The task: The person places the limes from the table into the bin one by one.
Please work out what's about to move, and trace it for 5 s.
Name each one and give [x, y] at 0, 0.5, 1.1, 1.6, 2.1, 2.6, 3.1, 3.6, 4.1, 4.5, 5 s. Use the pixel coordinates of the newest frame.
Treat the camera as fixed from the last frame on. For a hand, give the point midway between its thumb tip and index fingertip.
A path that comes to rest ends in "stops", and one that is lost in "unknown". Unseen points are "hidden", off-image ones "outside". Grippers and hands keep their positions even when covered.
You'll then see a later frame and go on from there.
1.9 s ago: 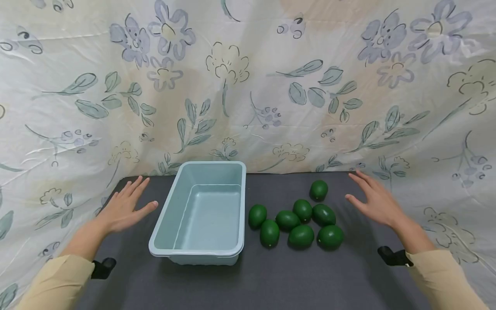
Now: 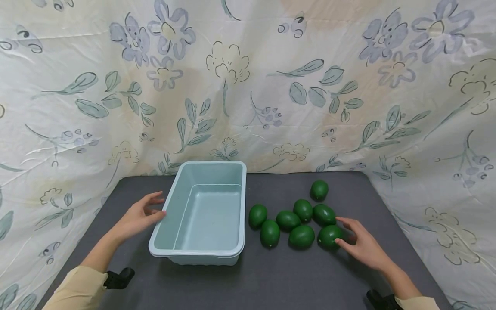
green lime: [330, 237] [330, 237] [329, 238] [330, 238] [333, 225] [324, 210] [313, 202] [299, 194] [282, 188] [265, 184] [245, 184]
right hand: [338, 231] [333, 236] [332, 239] [332, 237] [333, 225] [325, 209] [314, 200] [298, 193] [282, 187] [266, 183] [245, 182]

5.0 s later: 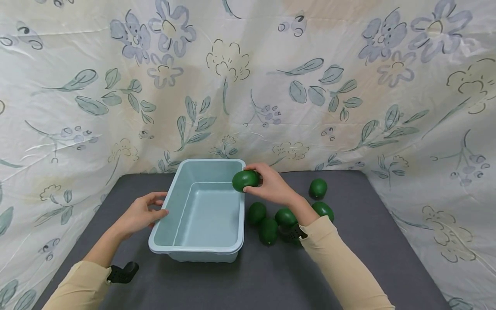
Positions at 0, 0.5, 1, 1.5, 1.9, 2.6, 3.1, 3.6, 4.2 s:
green lime: [246, 181] [228, 184] [213, 187] [210, 191] [227, 196] stops
right hand: [245, 180] [228, 184] [213, 186] [209, 187] [213, 184] [245, 188] [279, 191] [310, 191] [322, 199]

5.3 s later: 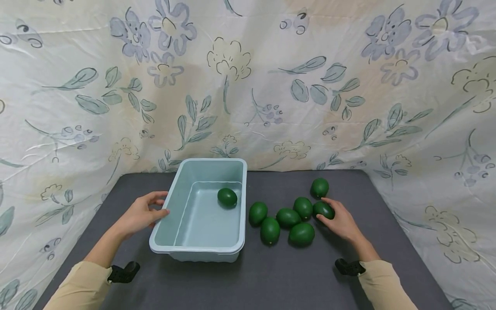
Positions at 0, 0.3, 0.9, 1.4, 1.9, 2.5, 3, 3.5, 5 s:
green lime: [324, 211] [324, 211] [325, 206] [325, 199] [317, 192] [298, 184] [280, 179] [261, 175] [212, 181]
right hand: [322, 207] [322, 208] [324, 204] [324, 197] [315, 188] [296, 181] [279, 176] [260, 172] [210, 179]

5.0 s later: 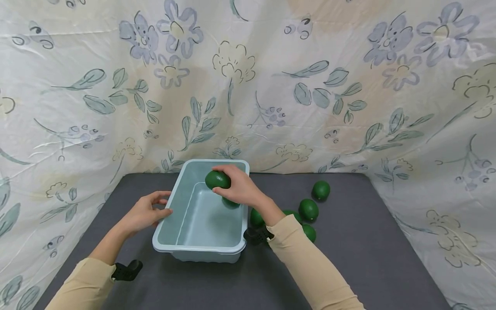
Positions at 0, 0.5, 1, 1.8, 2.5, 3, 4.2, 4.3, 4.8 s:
green lime: [218, 180] [220, 196] stops
green lime: [308, 210] [308, 210] [308, 210] [308, 210] [308, 210] [308, 210] [309, 208] [310, 208] [312, 200]
right hand: [213, 179] [212, 177] [223, 176] [263, 178] [297, 186] [304, 194] [308, 206] [308, 205] [309, 199]

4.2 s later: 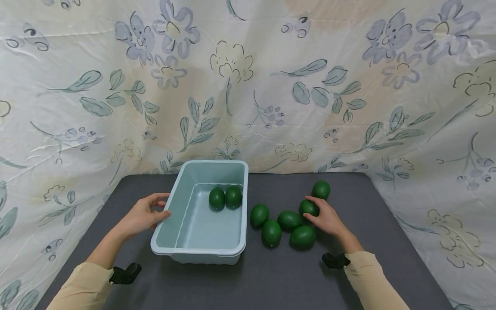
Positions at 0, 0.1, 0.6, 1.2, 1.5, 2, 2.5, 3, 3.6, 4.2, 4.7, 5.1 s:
green lime: [308, 209] [309, 209] [312, 201] [305, 194] [299, 189] [290, 183] [279, 178] [266, 173] [247, 172] [226, 175] [213, 179] [206, 184]
right hand: [308, 206] [308, 206] [309, 199] [302, 191] [296, 187] [287, 180] [276, 175] [263, 171] [244, 170] [223, 173] [209, 178] [202, 183]

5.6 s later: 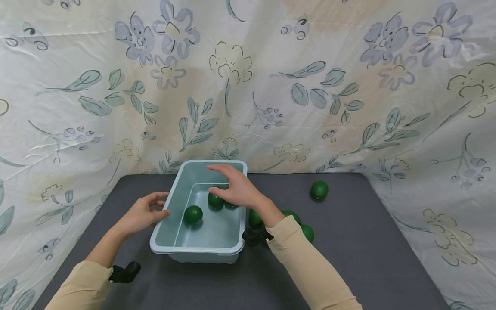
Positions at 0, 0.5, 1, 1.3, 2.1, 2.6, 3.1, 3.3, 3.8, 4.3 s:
right hand: [209, 179] [226, 183] [254, 192] [269, 199] [295, 221] [301, 231] [302, 237] [302, 237] [303, 237] [306, 229]

